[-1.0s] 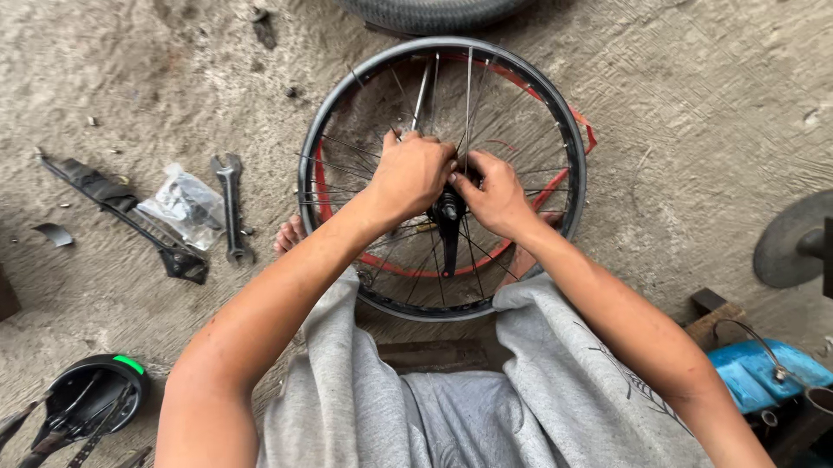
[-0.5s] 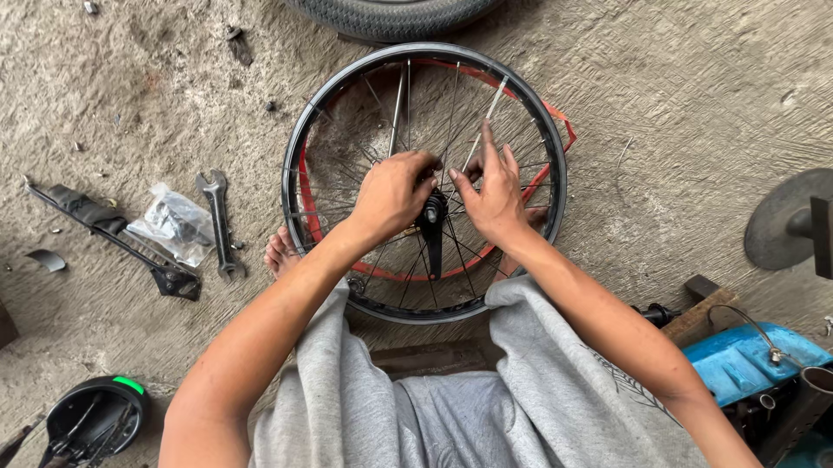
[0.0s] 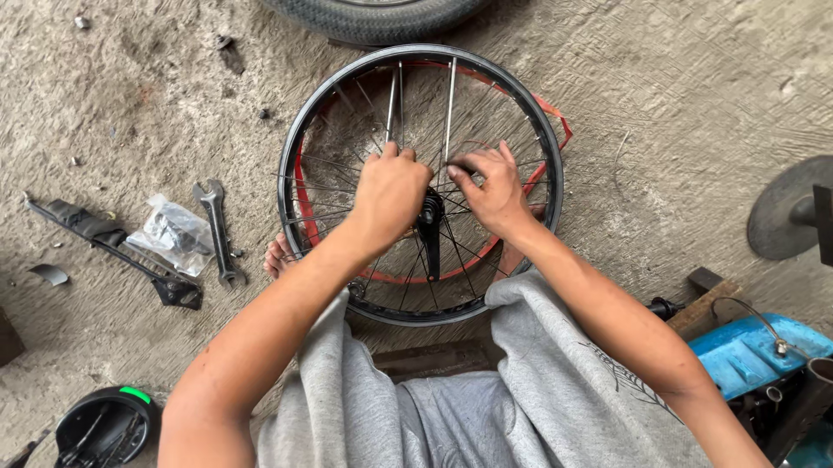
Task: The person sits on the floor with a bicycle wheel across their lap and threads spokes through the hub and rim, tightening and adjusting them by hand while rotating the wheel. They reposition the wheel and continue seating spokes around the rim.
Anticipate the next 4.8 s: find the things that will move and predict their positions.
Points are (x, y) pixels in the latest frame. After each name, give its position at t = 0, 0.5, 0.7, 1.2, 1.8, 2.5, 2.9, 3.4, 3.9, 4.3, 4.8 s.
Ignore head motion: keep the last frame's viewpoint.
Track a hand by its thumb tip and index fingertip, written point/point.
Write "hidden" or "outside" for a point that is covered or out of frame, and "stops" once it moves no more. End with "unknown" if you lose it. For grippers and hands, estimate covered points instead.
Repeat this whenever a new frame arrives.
black spoked bicycle wheel: (420, 187) (418, 188) (416, 188) (417, 188) (417, 187) (421, 183) (419, 183) (412, 192) (403, 210) (378, 150) (377, 147)
silver spoke: (449, 117) (467, 115) (459, 116) (461, 122) (461, 123) (460, 120) (458, 122) (450, 150) (419, 110) (396, 80) (394, 78)
left hand: (421, 181)/(428, 175) (460, 151)/(455, 149) (462, 150)/(456, 154) (465, 150)/(462, 150) (463, 152)/(466, 146) (471, 137)/(471, 130) (469, 143)/(456, 107) (465, 182)/(471, 154) (445, 196)/(451, 169) (390, 86)/(394, 73) (387, 83)/(389, 70)
right hand: (450, 171)/(454, 166) (461, 177)/(462, 170) (524, 129)/(525, 121) (536, 102)/(528, 93) (539, 104)/(530, 94) (538, 99)/(526, 90) (540, 103)/(527, 93) (542, 147)/(533, 131) (500, 169)/(499, 129) (514, 96)/(508, 59) (520, 103)/(513, 74)

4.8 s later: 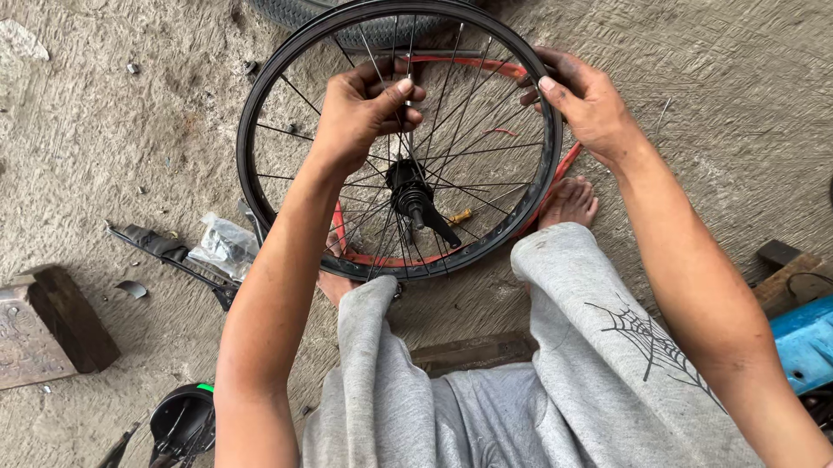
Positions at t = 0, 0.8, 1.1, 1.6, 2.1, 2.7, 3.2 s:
black spoked bicycle wheel: (401, 146) (401, 145) (404, 152) (406, 339) (318, 356) (295, 364) (294, 364)
left hand: (403, 81)/(406, 69) (404, 79)/(406, 69) (410, 110)/(408, 88) (371, 389)/(386, 370) (278, 439)/(292, 414) (250, 407)/(241, 397) (245, 400)/(243, 407)
right hand: (542, 82)/(533, 52) (542, 80)/(535, 52) (547, 116)/(541, 87) (592, 448)/(554, 409) outside outside outside

